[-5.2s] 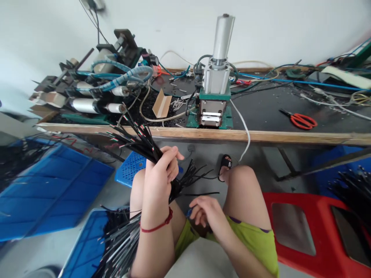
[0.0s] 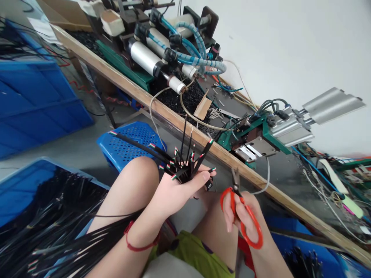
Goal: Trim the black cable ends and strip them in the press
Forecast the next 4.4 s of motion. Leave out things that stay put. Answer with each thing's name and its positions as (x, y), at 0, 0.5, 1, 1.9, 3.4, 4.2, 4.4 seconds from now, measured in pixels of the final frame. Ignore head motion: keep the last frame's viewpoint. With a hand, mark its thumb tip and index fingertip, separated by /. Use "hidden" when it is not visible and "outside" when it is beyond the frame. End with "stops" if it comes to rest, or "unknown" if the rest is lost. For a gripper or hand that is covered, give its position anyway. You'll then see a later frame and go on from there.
bundle of black cables: (182, 173) (175, 174) (178, 174) (171, 178) (167, 175) stops
red-handled scissors: (239, 207) (228, 200) (234, 199) (229, 203) (216, 204) stops
left hand: (212, 173)/(212, 177) (205, 172)/(202, 177) (209, 175)/(205, 179) (211, 183)/(204, 186) (210, 184)/(198, 188) stops
right hand: (228, 205)/(227, 231) (217, 194)/(222, 224) (222, 196)/(230, 220) (215, 199)/(236, 214) (212, 201)/(227, 214) stops

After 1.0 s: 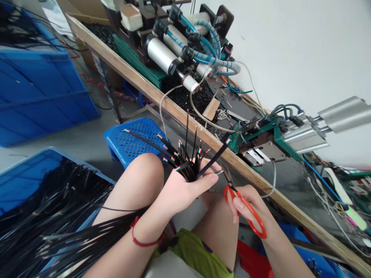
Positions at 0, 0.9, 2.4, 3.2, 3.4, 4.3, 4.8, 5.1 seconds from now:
bundle of black cables: (188, 171) (183, 175) (181, 172) (180, 172) (180, 172) (182, 171) (190, 163) (198, 160)
red-handled scissors: (240, 201) (239, 204) (226, 204) (222, 204) (222, 204) (229, 205) (283, 198) (304, 195)
left hand: (220, 176)/(214, 178) (222, 183)/(214, 186) (222, 184)/(210, 187) (223, 183)/(207, 187) (223, 184)/(207, 187) (221, 179)/(207, 184) (219, 162)/(206, 169) (222, 159)/(205, 167)
right hand: (231, 197)/(236, 221) (224, 199)/(245, 216) (221, 201)/(235, 215) (221, 199)/(237, 216) (221, 199)/(237, 217) (232, 197)/(244, 218) unknown

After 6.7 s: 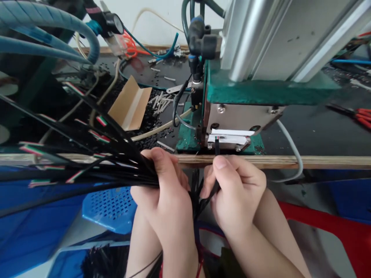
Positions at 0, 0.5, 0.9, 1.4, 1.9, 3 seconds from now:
bundle of black cables: (142, 171) (136, 168) (140, 169) (141, 172) (142, 172) outside
left hand: (166, 133)/(176, 167) (153, 136)/(171, 166) (156, 137)/(169, 163) (154, 141)/(167, 163) (154, 141)/(167, 165) (142, 243)/(149, 225)
right hand: (210, 154)/(210, 191) (222, 148)/(220, 184) (219, 149)/(216, 184) (219, 149)/(214, 183) (217, 149)/(214, 183) (144, 273)/outside

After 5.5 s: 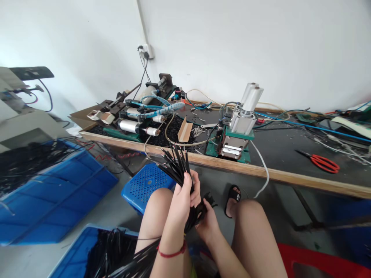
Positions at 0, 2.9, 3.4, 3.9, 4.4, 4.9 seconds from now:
bundle of black cables: (183, 181) (191, 184) (194, 186) (196, 188) stops
red-handled scissors: (321, 161) (309, 155) (206, 201) (208, 208) stops
left hand: (191, 169)/(197, 181) (206, 178)/(209, 186) (208, 180)/(209, 192) (211, 185)/(210, 196) stops
right hand: (199, 194)/(196, 204) (319, 152)/(318, 160) (217, 203)/(226, 234) (218, 208)/(225, 240) (219, 211)/(226, 243) (220, 212)/(228, 245)

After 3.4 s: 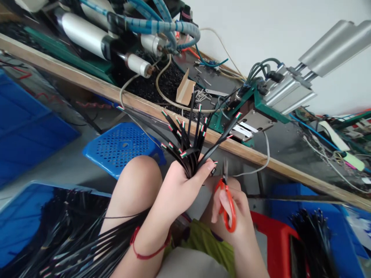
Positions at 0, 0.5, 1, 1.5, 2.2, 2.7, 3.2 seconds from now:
bundle of black cables: (190, 164) (194, 167) (195, 169) (195, 169) (195, 169) (194, 169) (182, 166)
red-handled scissors: (227, 198) (228, 207) (229, 209) (227, 206) (228, 207) (227, 204) hidden
left hand: (212, 161)/(210, 174) (216, 167)/(213, 180) (216, 168)/(215, 178) (216, 168)/(216, 179) (216, 170)/(215, 181) (217, 169)/(214, 183) (214, 159)/(212, 160)
right hand: (217, 188)/(215, 217) (219, 195)/(215, 223) (220, 198)/(217, 227) (221, 199)/(218, 229) (221, 199)/(216, 225) (219, 199)/(217, 224) unknown

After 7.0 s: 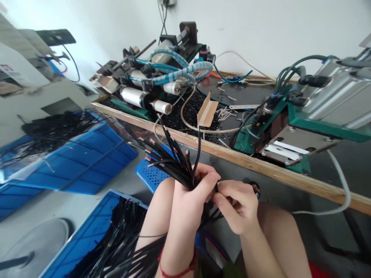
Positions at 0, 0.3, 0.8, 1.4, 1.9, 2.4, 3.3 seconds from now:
bundle of black cables: (187, 178) (171, 186) (181, 188) (170, 183) (171, 183) (178, 187) (193, 187)
left hand: (219, 171)/(215, 177) (199, 167)/(202, 171) (216, 181)/(213, 182) (209, 171)/(200, 178) (200, 171)/(204, 177) (190, 177)/(200, 178) (223, 174)/(207, 186)
right hand: (214, 191)/(222, 210) (208, 205)/(212, 225) (210, 197)/(212, 218) (209, 192)/(211, 210) (217, 173)/(221, 186) (214, 176)/(220, 188) (228, 168)/(218, 175)

